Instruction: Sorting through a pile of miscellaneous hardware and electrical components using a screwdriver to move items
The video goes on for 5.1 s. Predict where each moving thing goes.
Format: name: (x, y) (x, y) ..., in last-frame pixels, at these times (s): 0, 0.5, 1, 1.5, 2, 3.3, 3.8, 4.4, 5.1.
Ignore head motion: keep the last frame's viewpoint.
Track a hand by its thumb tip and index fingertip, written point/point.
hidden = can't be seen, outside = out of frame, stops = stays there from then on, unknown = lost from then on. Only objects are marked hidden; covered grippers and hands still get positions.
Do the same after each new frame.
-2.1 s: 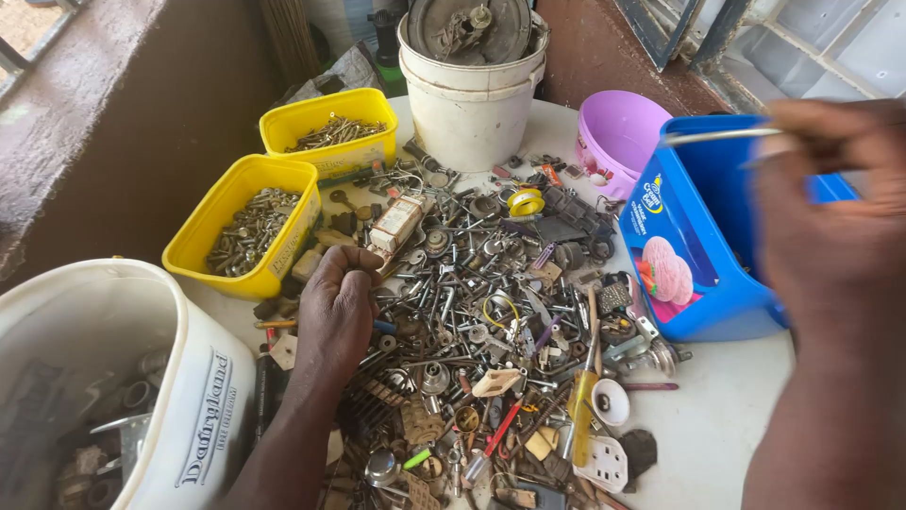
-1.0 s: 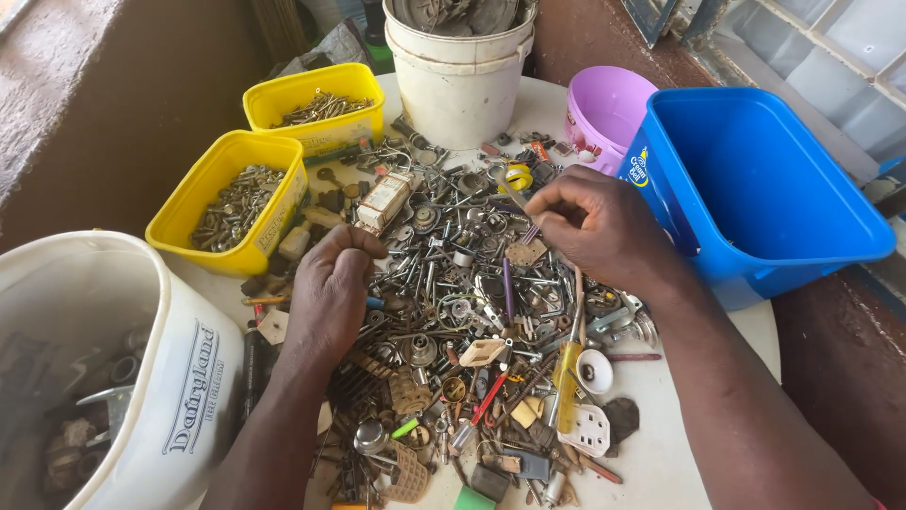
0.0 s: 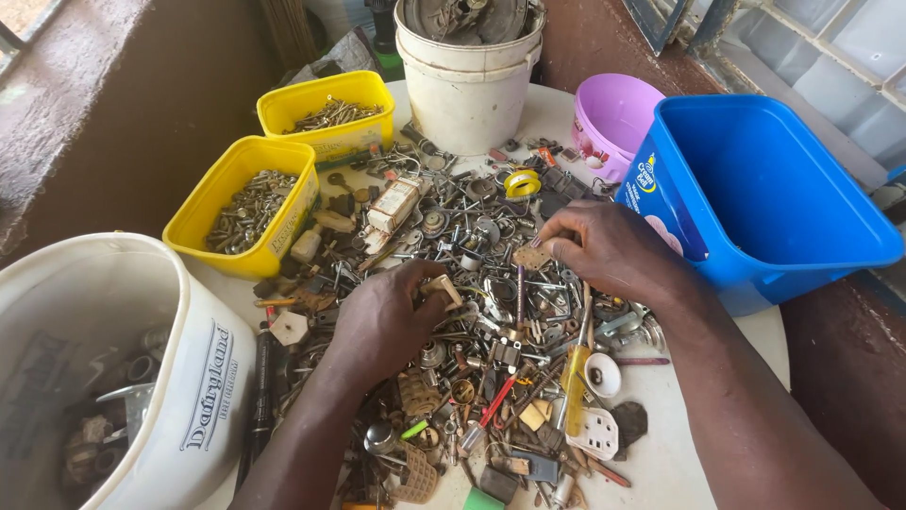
purple pen barrel: (520, 295) (520, 295) (520, 295) (520, 295) (530, 301) (488, 221) stops
bunch of dark metal bits: hidden hidden hidden hidden hidden (536, 254) (522, 288) (520, 308) (519, 332)
left hand: (443, 299)/(443, 274) (442, 294)/(437, 270) (436, 279)/(439, 259) (504, 325)/(504, 295) (462, 293)/(469, 283) (421, 266)/(433, 251) (415, 266)/(429, 253) (416, 264)/(429, 259) (418, 265)/(429, 261)
right hand: (551, 244)/(544, 244) (585, 220)/(566, 216) (731, 157)/(694, 149) (547, 306)/(544, 296) (552, 278)/(551, 289) (545, 257)/(513, 257) (515, 285)/(497, 289) (510, 348)/(497, 328) (515, 353)/(500, 345)

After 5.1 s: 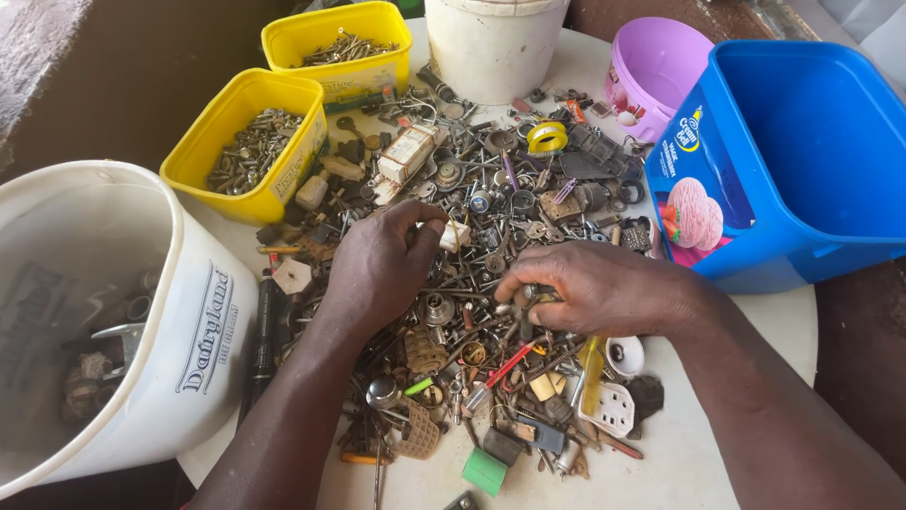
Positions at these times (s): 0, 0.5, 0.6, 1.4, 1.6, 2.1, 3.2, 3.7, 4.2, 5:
bunch of dark metal bits: (538, 295) (549, 251) (552, 248) (577, 221) (588, 240) hidden (602, 193) (583, 266) (594, 215) (626, 199)
left hand: (434, 217)/(445, 214) (433, 219)/(443, 214) (434, 220)/(445, 215) (438, 224)/(448, 218) (436, 221)/(449, 217) (442, 222)/(453, 216) (430, 218)/(442, 211) (410, 207)/(427, 204) stops
right hand: (532, 316)/(517, 306) (544, 259)/(525, 263) (542, 276)/(541, 276) (565, 236)/(546, 224) (577, 257)/(560, 245) (613, 204)/(595, 193) (588, 199)/(567, 188) (573, 284)/(590, 281) (583, 206)/(564, 206) (589, 179)/(576, 175)

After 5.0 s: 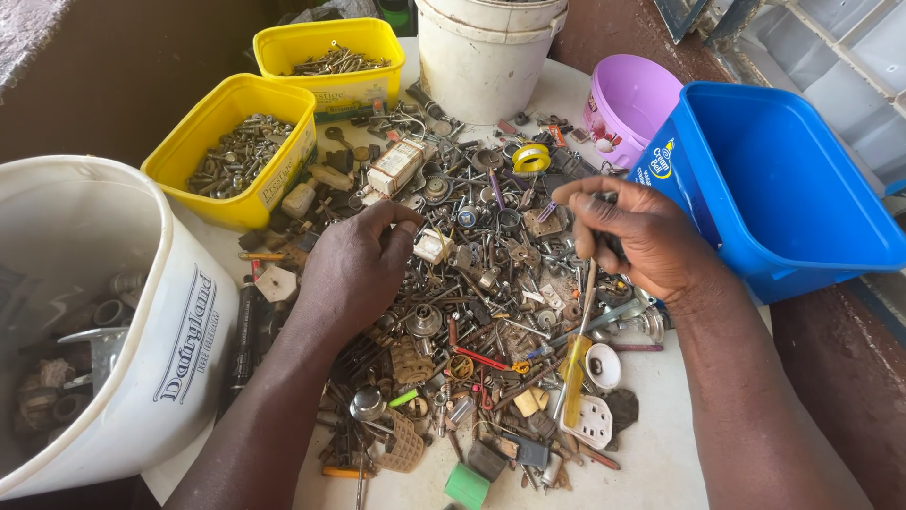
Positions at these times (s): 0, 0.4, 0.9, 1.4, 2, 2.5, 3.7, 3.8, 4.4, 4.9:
bunch of dark metal bits: (606, 220) (545, 239) (607, 227) (575, 220) (556, 240) (540, 258) (747, 198) hidden hidden hidden
left hand: (403, 221)/(419, 216) (405, 221)/(419, 217) (406, 222)/(420, 217) (410, 224)/(424, 220) (432, 266)/(446, 239) (423, 249)/(440, 230) (381, 183)/(422, 215) (391, 192)/(423, 215) (398, 240)/(417, 216) (399, 243)/(420, 219)
right hand: (572, 199)/(559, 195) (526, 259)/(517, 239) (574, 192)/(567, 185) (536, 226)/(530, 225) (542, 256)/(527, 244) (521, 268)/(523, 275) (748, 147)/(772, 124) (767, 137)/(776, 127) (564, 261)/(527, 249) (512, 288)/(500, 280)

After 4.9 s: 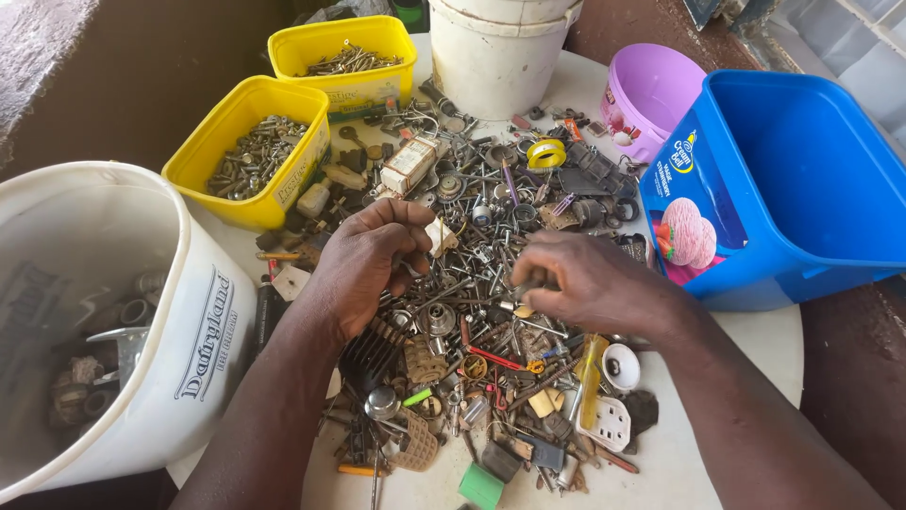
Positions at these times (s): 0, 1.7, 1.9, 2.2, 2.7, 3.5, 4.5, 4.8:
left hand: (410, 245)/(431, 220) (441, 252)/(426, 262) (456, 331)/(448, 294) (441, 293)/(431, 279) (425, 270)/(416, 268) (403, 244)/(411, 233) (395, 242)/(401, 225) (368, 229)/(391, 210)

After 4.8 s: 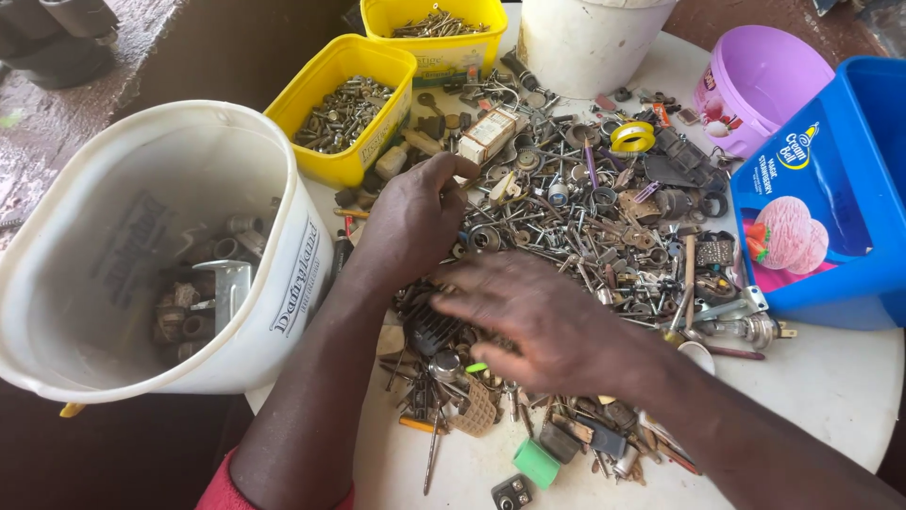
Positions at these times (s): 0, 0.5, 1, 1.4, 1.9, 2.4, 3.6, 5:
black finned heat sink: (430, 323) (553, 315) (593, 265) (592, 286) stops
small bent silver metal piece: hidden hidden hidden hidden hidden hidden (503, 225) (471, 322)
brown perforated board: (502, 326) (502, 326) (502, 326) (532, 331) (529, 333) (529, 333) (529, 333) hidden
left hand: (452, 195)/(475, 179) (447, 191)/(472, 167) (493, 265)/(487, 226) (470, 188)/(463, 181) (458, 183)/(449, 184) (417, 182)/(445, 162) (476, 250)/(488, 214) (471, 344)/(484, 334)
right hand: (469, 356)/(432, 300) (575, 350)/(536, 296) (561, 294)/(546, 227) (543, 326)/(540, 312) (529, 261)/(504, 245) (544, 226)/(530, 231) (514, 226)/(512, 216) (502, 344)/(503, 332)

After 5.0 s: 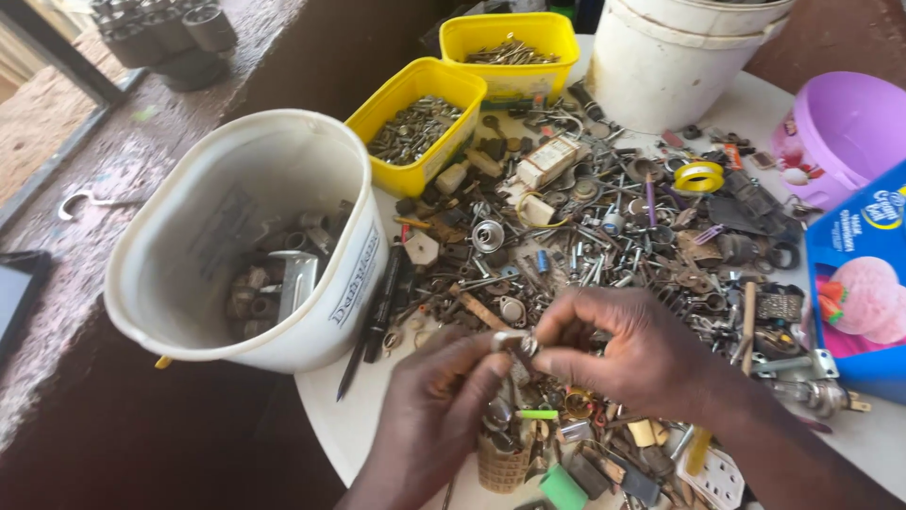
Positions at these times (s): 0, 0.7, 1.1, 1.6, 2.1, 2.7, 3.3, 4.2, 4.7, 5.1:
small bent silver metal piece: (510, 340) (418, 371) (380, 365) (386, 367) (384, 361) stops
left hand: (507, 361)/(521, 354) (407, 379)/(428, 356) (371, 376)/(392, 347) (383, 379)/(396, 341) (380, 371)/(392, 335) stops
right hand: (537, 367)/(540, 355) (502, 326)/(493, 307) (510, 345)/(511, 334) (563, 329)/(547, 315) (572, 363)/(546, 360) (563, 363)/(498, 320) (582, 344)/(537, 317) (553, 377)/(549, 378) (535, 384)/(563, 371) (548, 387)/(550, 374)

